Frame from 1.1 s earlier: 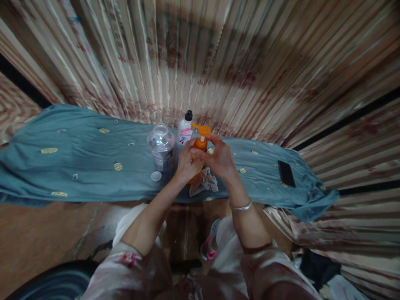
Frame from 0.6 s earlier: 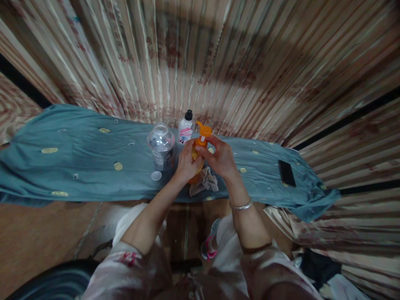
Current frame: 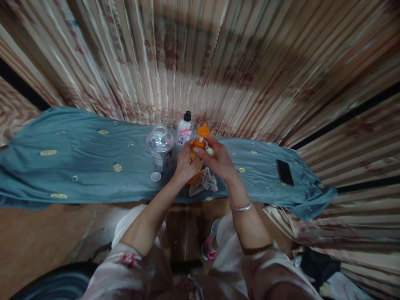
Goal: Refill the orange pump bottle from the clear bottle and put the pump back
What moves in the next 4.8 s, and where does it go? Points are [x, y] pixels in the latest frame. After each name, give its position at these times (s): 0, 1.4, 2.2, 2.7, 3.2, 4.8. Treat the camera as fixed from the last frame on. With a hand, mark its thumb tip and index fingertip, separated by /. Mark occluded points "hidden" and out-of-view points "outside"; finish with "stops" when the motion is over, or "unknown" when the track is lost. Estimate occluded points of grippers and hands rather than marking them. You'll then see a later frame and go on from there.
small pale rag: [204, 182] [204, 182] [204, 182] [204, 182] [204, 182] [223, 151]
left hand: [201, 152]/[199, 141] [198, 152]/[198, 143] [205, 163]/[190, 135] [201, 165]/[190, 141] [203, 169]/[187, 142] [201, 170]/[195, 152]
right hand: [192, 146]/[195, 142] [188, 150]/[195, 139] [188, 148]/[190, 139] [189, 147]/[193, 140] [189, 154]/[199, 139] [219, 144]/[215, 138]

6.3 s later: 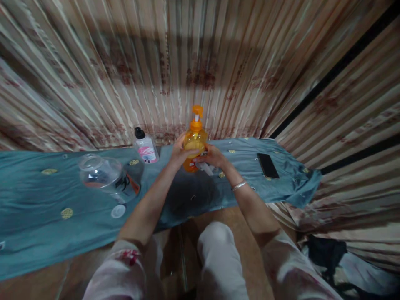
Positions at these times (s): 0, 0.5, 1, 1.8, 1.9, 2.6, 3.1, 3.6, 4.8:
orange soap bottle: [194, 148] [203, 145] [202, 144] [200, 148] stops
orange pump head: [198, 112] [210, 117] stops
small pale rag: [205, 166] [208, 161] [206, 162] [178, 221] [171, 226] [158, 216] [159, 217] [144, 247] [144, 247]
small bottle with pink label: [146, 150] [146, 150] [146, 150] [146, 150] [146, 150] [146, 150] [146, 150] [146, 150] [166, 188]
black bottle cap: [139, 133] [139, 133] [139, 133] [139, 133] [139, 133] [139, 133] [139, 133] [139, 133] [167, 172]
right hand: [192, 160]/[194, 150] [199, 156]/[203, 147] [198, 157]/[204, 145] [177, 197]/[177, 191] [175, 196]/[174, 192] [172, 189]/[173, 181] [174, 196]/[176, 183] [154, 168]/[163, 148] [151, 202]/[161, 182]

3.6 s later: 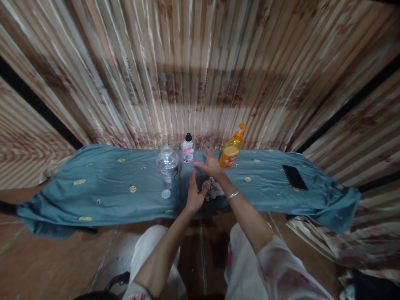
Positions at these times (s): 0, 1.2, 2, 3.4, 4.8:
small bottle with pink label: [188, 152] [205, 178] [213, 203] [208, 203] [200, 205]
black bottle cap: [189, 137] [213, 161] [229, 172] [219, 174] [211, 176]
left hand: [206, 186]/[197, 171] [212, 189]/[196, 168] [221, 207]/[215, 196] [214, 208]/[208, 197] [207, 210]/[201, 200]
right hand: [194, 163]/[201, 149] [200, 181]/[205, 170] [218, 175]/[213, 176] [220, 177]/[217, 175] [209, 180]/[206, 174]

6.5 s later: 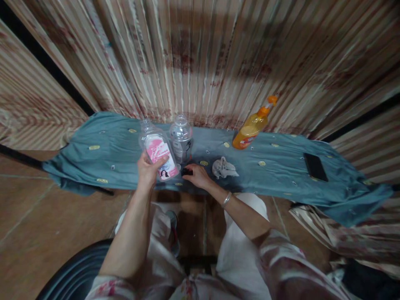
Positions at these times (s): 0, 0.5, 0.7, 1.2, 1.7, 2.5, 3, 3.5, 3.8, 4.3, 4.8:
small bottle with pink label: [160, 154] [157, 154] [163, 155] [199, 158] [214, 163] [206, 162] [178, 155] [162, 152] [163, 153] [178, 151] [209, 159]
large clear plastic bottle: [181, 140] [181, 140] [181, 140] [181, 140] [181, 140] [181, 140] [181, 140] [181, 136] [181, 135] [225, 131] [276, 161]
left hand: [169, 156]/[158, 151] [166, 157]/[155, 151] [172, 158]/[161, 153] [206, 163]/[196, 155] [221, 167]/[211, 152] [216, 167]/[203, 159] [187, 156]/[174, 150] [171, 150]/[158, 147] [170, 149]/[158, 146] [180, 146]/[172, 144] [214, 159]/[204, 155]
right hand: [183, 178]/[182, 172] [185, 175]/[186, 164] [189, 167]/[189, 159] [196, 184]/[198, 158] [209, 181]/[210, 165] [204, 178]/[202, 164] [190, 158]/[198, 145] [170, 153]/[185, 136] [172, 149]/[185, 139] [209, 141]/[218, 130] [253, 170]/[258, 160]

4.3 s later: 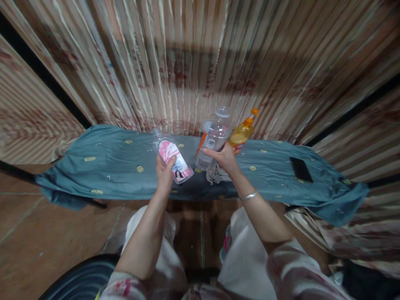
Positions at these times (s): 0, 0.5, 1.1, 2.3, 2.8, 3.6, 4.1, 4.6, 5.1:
small bottle with pink label: [173, 159] [202, 166] [211, 165] [214, 165] [216, 167] [219, 167] stops
large clear plastic bottle: [213, 140] [260, 164] [262, 165] [250, 165] [250, 162] [255, 163] [255, 163] [256, 164] [259, 165]
left hand: [175, 155]/[168, 153] [207, 166]/[198, 162] [215, 172]/[208, 162] [216, 176]/[211, 163] [217, 177]/[214, 163] [218, 178]/[216, 163] stops
right hand: [201, 149]/[210, 139] [242, 173]/[247, 165] [245, 179]/[255, 157] [248, 183]/[254, 159] [252, 179]/[256, 155] [261, 177]/[262, 155] [261, 178]/[263, 157] [264, 178]/[266, 158] [268, 179]/[267, 159]

